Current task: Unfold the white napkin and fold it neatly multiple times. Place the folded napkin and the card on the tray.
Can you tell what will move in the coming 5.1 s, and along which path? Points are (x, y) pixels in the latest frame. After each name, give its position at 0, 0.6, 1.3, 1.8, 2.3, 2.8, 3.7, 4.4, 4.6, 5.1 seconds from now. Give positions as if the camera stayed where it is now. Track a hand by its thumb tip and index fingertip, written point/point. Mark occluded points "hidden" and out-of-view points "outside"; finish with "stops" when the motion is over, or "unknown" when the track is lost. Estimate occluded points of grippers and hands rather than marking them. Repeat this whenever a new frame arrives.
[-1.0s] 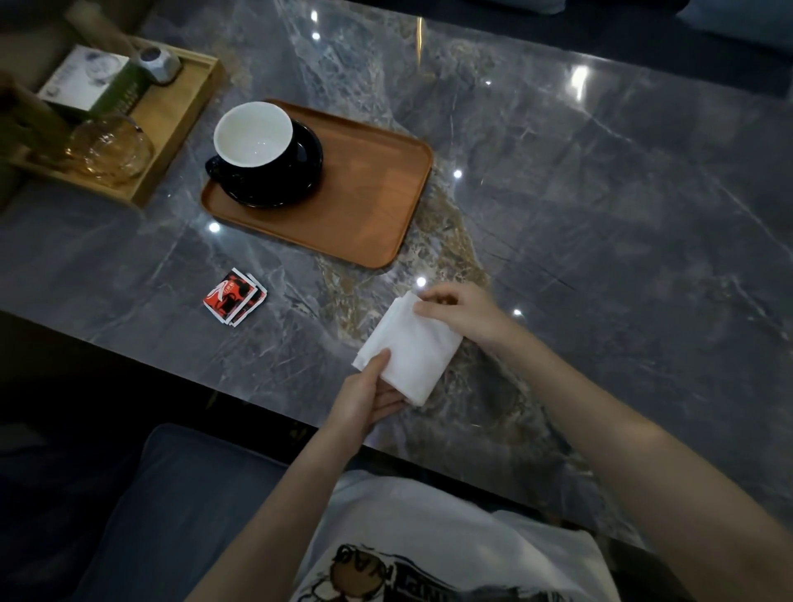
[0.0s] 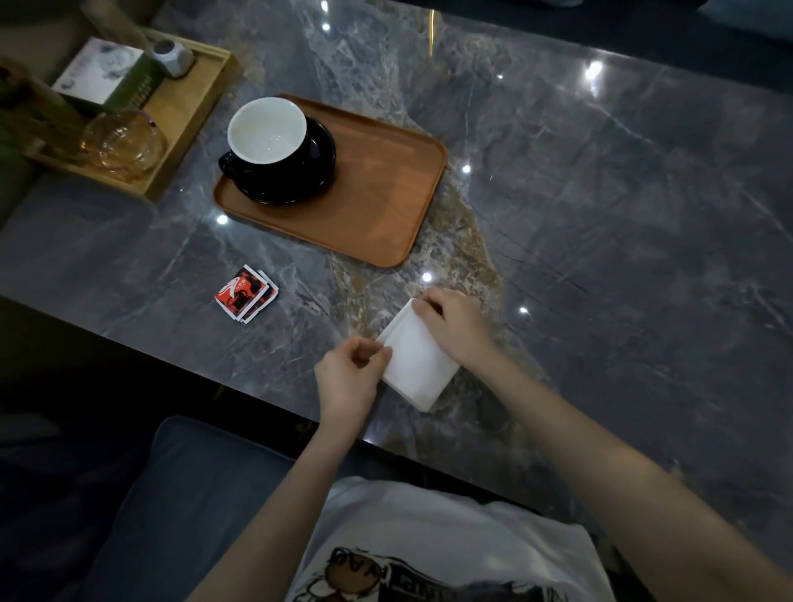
white folded napkin: (418, 356) (404, 353) (411, 339) (416, 351) (390, 328) (380, 166) (400, 167) stops
left hand: (386, 348)/(381, 349) (384, 346)/(374, 351) (386, 344)/(377, 341) (388, 342)/(378, 344) (383, 323)/(390, 309) (356, 148)/(371, 141) (375, 144)/(376, 146) (344, 144)/(352, 144) (283, 172)/(297, 175) (239, 297)/(238, 274)
right hand: (417, 297)/(419, 312) (412, 304)/(420, 308) (394, 367)/(421, 329) (433, 352)/(462, 319) (400, 299)/(399, 284) (411, 136)/(408, 142) (433, 153)/(438, 160) (387, 163)/(396, 159) (327, 192)/(325, 191) (250, 303)/(274, 272)

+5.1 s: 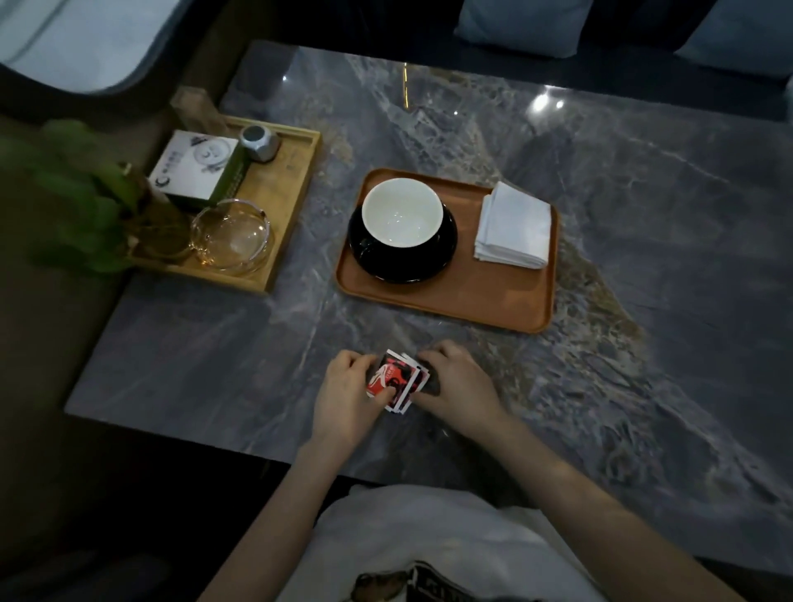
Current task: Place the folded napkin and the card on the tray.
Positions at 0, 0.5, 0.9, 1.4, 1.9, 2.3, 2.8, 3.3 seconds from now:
red and black card packet: (392, 379) (392, 379) (407, 362) (482, 292) (503, 285) (517, 298) (515, 307) (515, 309)
red and black card packet: (413, 385) (412, 386) (432, 370) (530, 290) (519, 309) (518, 317) (513, 325) (514, 326)
left hand: (392, 387)/(379, 361) (393, 390)/(380, 371) (394, 361)/(397, 351) (471, 284)/(471, 276) (494, 270)/(496, 266) (510, 284)/(511, 278) (509, 293)/(510, 287) (510, 292)/(509, 286)
right hand: (408, 391)/(416, 353) (413, 385)/(413, 363) (446, 362)/(437, 360) (545, 297)/(544, 296) (537, 305)/(540, 307) (557, 290)/(549, 291) (537, 297)/(540, 300) (540, 299)/(538, 300)

